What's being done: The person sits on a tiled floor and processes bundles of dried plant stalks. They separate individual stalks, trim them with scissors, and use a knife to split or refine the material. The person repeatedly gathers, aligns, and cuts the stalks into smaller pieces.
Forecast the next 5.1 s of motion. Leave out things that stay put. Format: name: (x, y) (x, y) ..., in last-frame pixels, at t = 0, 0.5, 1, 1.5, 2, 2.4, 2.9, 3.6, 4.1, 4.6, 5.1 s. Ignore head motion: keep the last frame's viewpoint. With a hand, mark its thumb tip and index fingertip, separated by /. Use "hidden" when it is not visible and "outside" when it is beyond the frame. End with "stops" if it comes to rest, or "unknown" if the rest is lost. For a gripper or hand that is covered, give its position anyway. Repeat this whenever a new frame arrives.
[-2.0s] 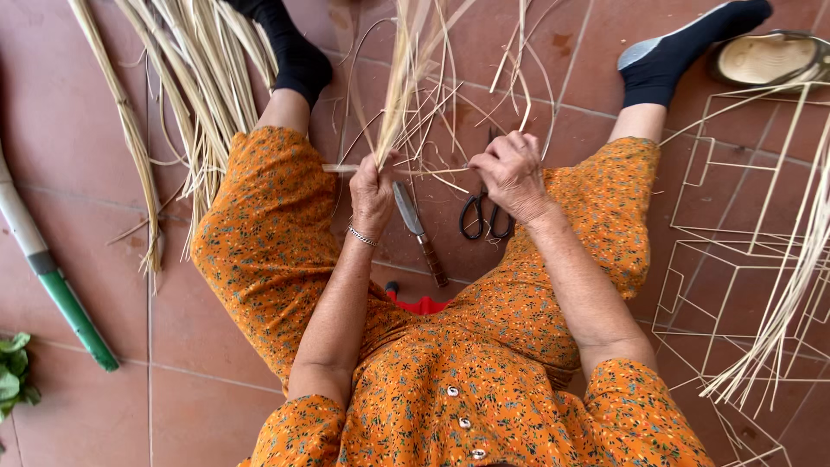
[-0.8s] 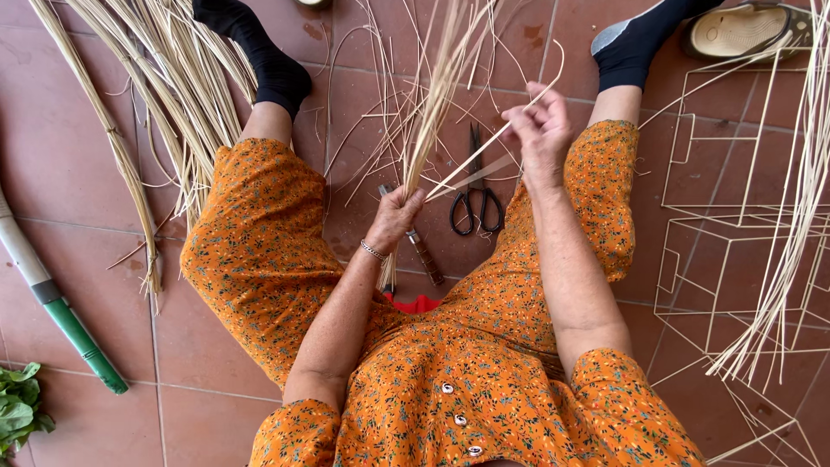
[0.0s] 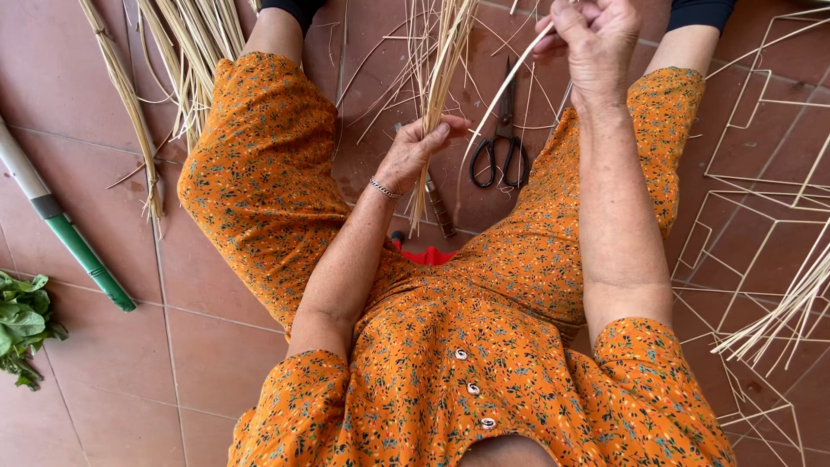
bundle of thin dried stalks: (441, 84) (424, 85) (315, 54) (287, 39) (286, 19) (308, 23) (340, 21) (356, 58) (274, 68) (294, 66) (269, 64)
thin bent stalk strip: (516, 67) (455, 58) outside outside outside outside outside hidden hidden hidden hidden
thin split stalk strip: hidden hidden hidden outside outside outside outside (529, 63) (423, 121) (398, 110) (387, 110)
left hand: (448, 124)/(461, 123) (441, 113)/(453, 117) (364, 85)/(374, 83) (351, 64)/(358, 61) (362, 68)/(372, 64) (376, 76)/(387, 73) (410, 86)/(408, 79) (399, 86)/(410, 90) (317, 70)/(333, 65) (336, 68)/(346, 59) (293, 46)/(301, 34)
right hand: (560, 1)/(556, 1) (528, 17)/(528, 13) (505, 84)/(505, 82) (431, 46)/(437, 36) (441, 30)/(454, 20) (516, 39)/(522, 39) (501, 79)/(501, 78) (510, 110)/(512, 111) (562, 102)/(595, 80) (479, 154)/(475, 159) (482, 173)/(480, 178)

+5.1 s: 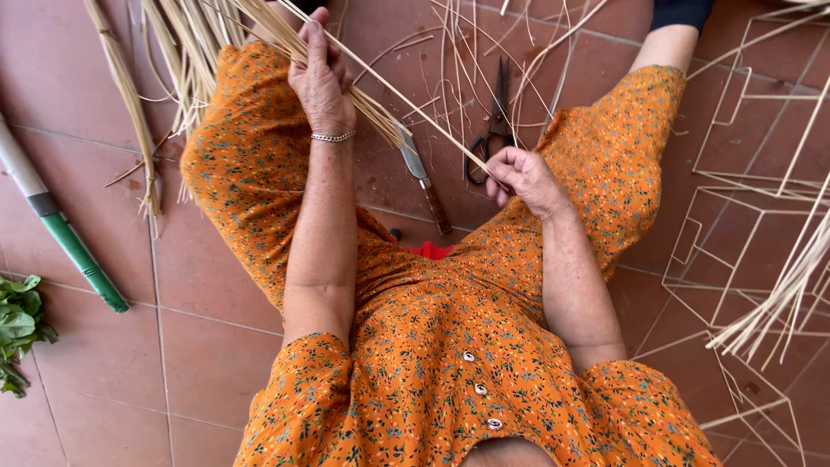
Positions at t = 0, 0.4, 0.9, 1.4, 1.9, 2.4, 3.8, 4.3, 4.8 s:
bundle of thin dried stalks: (288, 45) (272, 24) (290, 18) (281, 27) (366, 34) (392, 43) (388, 56) (334, 37) (343, 21)
thin split stalk strip: (402, 99) (413, 92) (429, 96) (520, 5) (471, 25) (436, 54) hidden hidden hidden
left hand: (313, 29)/(321, 18) (309, 23)/(323, 7) (343, 38)/(337, 17) (333, 37)/(331, 24) (414, 72)/(420, 70) (440, 86)/(425, 79) (422, 80)/(435, 82) (360, 61)/(380, 67) (381, 57)/(394, 61)
right hand: (492, 165)/(490, 170) (508, 167)/(505, 168) (516, 154)/(513, 147) (542, 143)/(538, 137) (520, 151)/(514, 145) (489, 161)/(483, 155) (437, 159)/(435, 159) (465, 124)/(460, 119) (498, 24)/(503, 25)

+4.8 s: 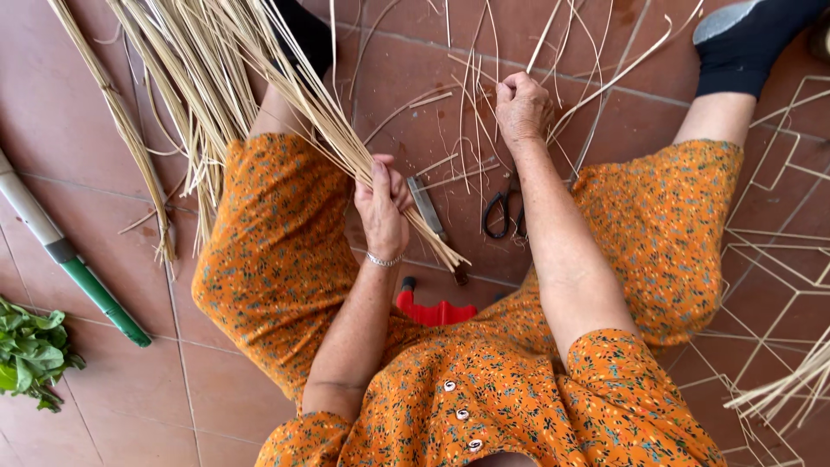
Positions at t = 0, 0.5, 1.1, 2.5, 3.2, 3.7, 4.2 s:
bundle of thin dried stalks: (335, 132) (350, 131) (372, 171) (300, 147) (314, 110) (294, 120) (353, 156)
left hand: (374, 164)/(388, 164) (387, 157)/(397, 148) (403, 194)/(412, 177) (353, 187)/(366, 181) (370, 166)/(387, 162) (362, 182)/(372, 177) (341, 198)/(339, 189)
right hand: (502, 87)/(507, 88) (520, 57)/(529, 53) (473, 231)/(472, 226) (499, 81)/(498, 83) outside (517, 82)/(518, 91) (516, 247)/(518, 248)

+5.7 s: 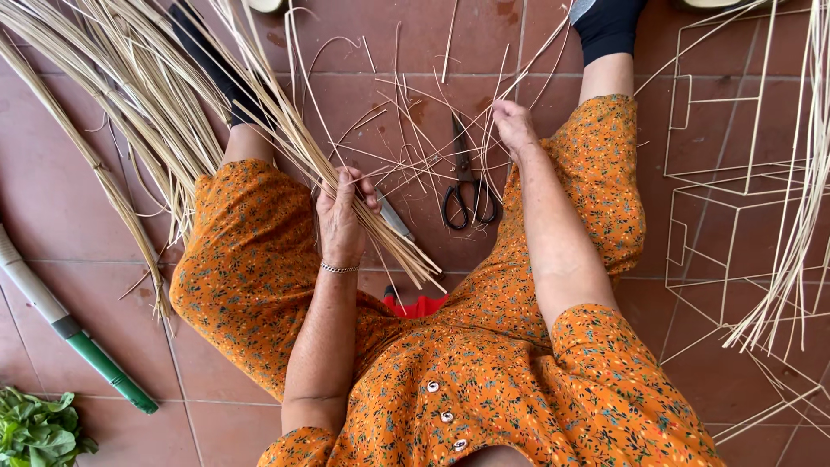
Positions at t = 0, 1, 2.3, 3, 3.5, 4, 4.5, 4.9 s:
bundle of thin dried stalks: (305, 153) (312, 153) (330, 149) (314, 172) (317, 166) (327, 155) (347, 150) (367, 142)
black scissors: (467, 182) (467, 182) (462, 168) (464, 163) (470, 160) (459, 210) (477, 175) (482, 154)
left hand: (342, 171)/(356, 177) (352, 178)/(365, 179) (359, 175)/(364, 178) (337, 174)/(345, 173) (344, 174)/(353, 178) (357, 175)/(363, 178) (373, 182)/(378, 184) (387, 188)/(390, 191)
right hand: (494, 110)/(492, 98) (443, 169)/(447, 156) (460, 209)/(466, 189) (458, 176)/(467, 166) (452, 181)/(460, 174) (448, 209)/(451, 216) (478, 176)/(472, 184) (481, 155)/(477, 172)

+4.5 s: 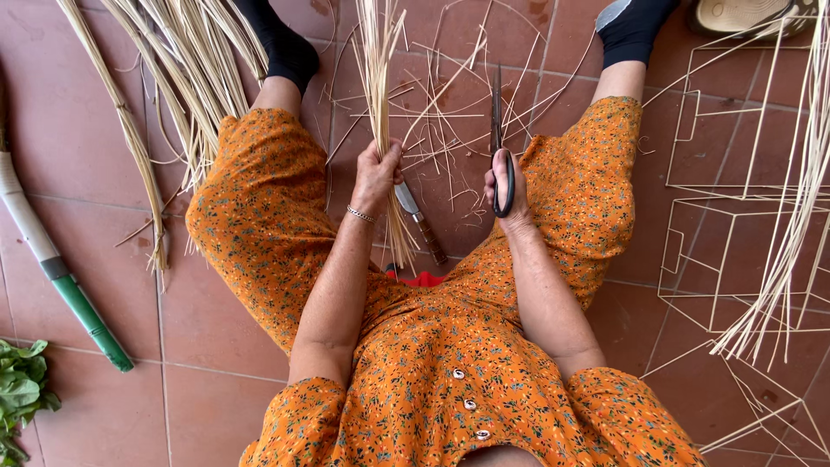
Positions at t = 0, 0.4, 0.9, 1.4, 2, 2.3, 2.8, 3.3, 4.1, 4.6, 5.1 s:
bundle of thin dried stalks: (379, 110) (399, 105) (397, 110) (338, 104) (375, 104) (539, 123) (465, 82) (398, 44) (254, 57) (238, 186) (194, 350)
black scissors: (499, 153) (508, 132) (506, 147) (510, 137) (469, 151) (459, 177) stops
left hand: (399, 146)/(403, 149) (411, 155)/(413, 158) (414, 153)/(419, 157) (366, 126)/(376, 124) (388, 134)/(400, 133) (443, 172)/(445, 164) (476, 178)/(478, 143) (562, 220)/(540, 225) (488, 258)/(483, 248) (284, 285)/(261, 260) (210, 333)/(194, 337)
right hand: (503, 151)/(493, 162) (510, 130)/(500, 149) (495, 146)/(505, 150) (492, 144)/(503, 148) (469, 167)/(471, 161) (461, 177)/(442, 136) (653, 66)/(641, 66) (483, 17)/(482, 19) (354, 61)/(356, 67) (248, 265)/(241, 266) (224, 305)/(202, 309)

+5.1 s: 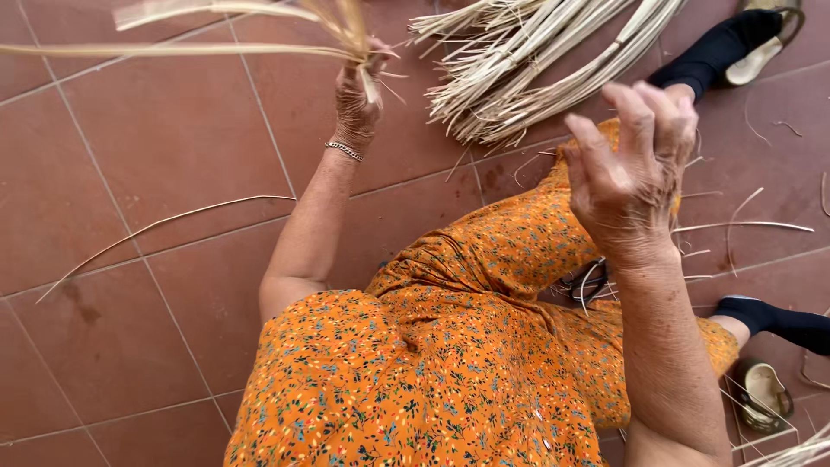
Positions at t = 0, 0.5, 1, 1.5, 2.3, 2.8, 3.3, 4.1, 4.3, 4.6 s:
bundle of thin dried stalks: (348, 36) (293, 72) (321, 116) (331, 132) (331, 132) (331, 132) (331, 132) hidden hidden hidden
long curved single stalk: (149, 227) (149, 227) (149, 227) (127, 200) (84, 187) outside hidden outside outside outside
left hand: (382, 58)/(385, 43) (338, 92)/(339, 85) (339, 127)/(341, 122) (268, 166)/(266, 165) (286, 169)/(281, 169) (502, 200)/(512, 178) (588, 208)/(608, 203) (750, 280)/(758, 287) (731, 353)/(740, 362) (706, 455)/(714, 463)
right hand: (570, 153)/(576, 134) (548, 168)/(548, 156) (552, 177)/(554, 164) (547, 173)/(550, 165) (548, 184)/(552, 176) (532, 151)/(528, 116) outside outside outside outside

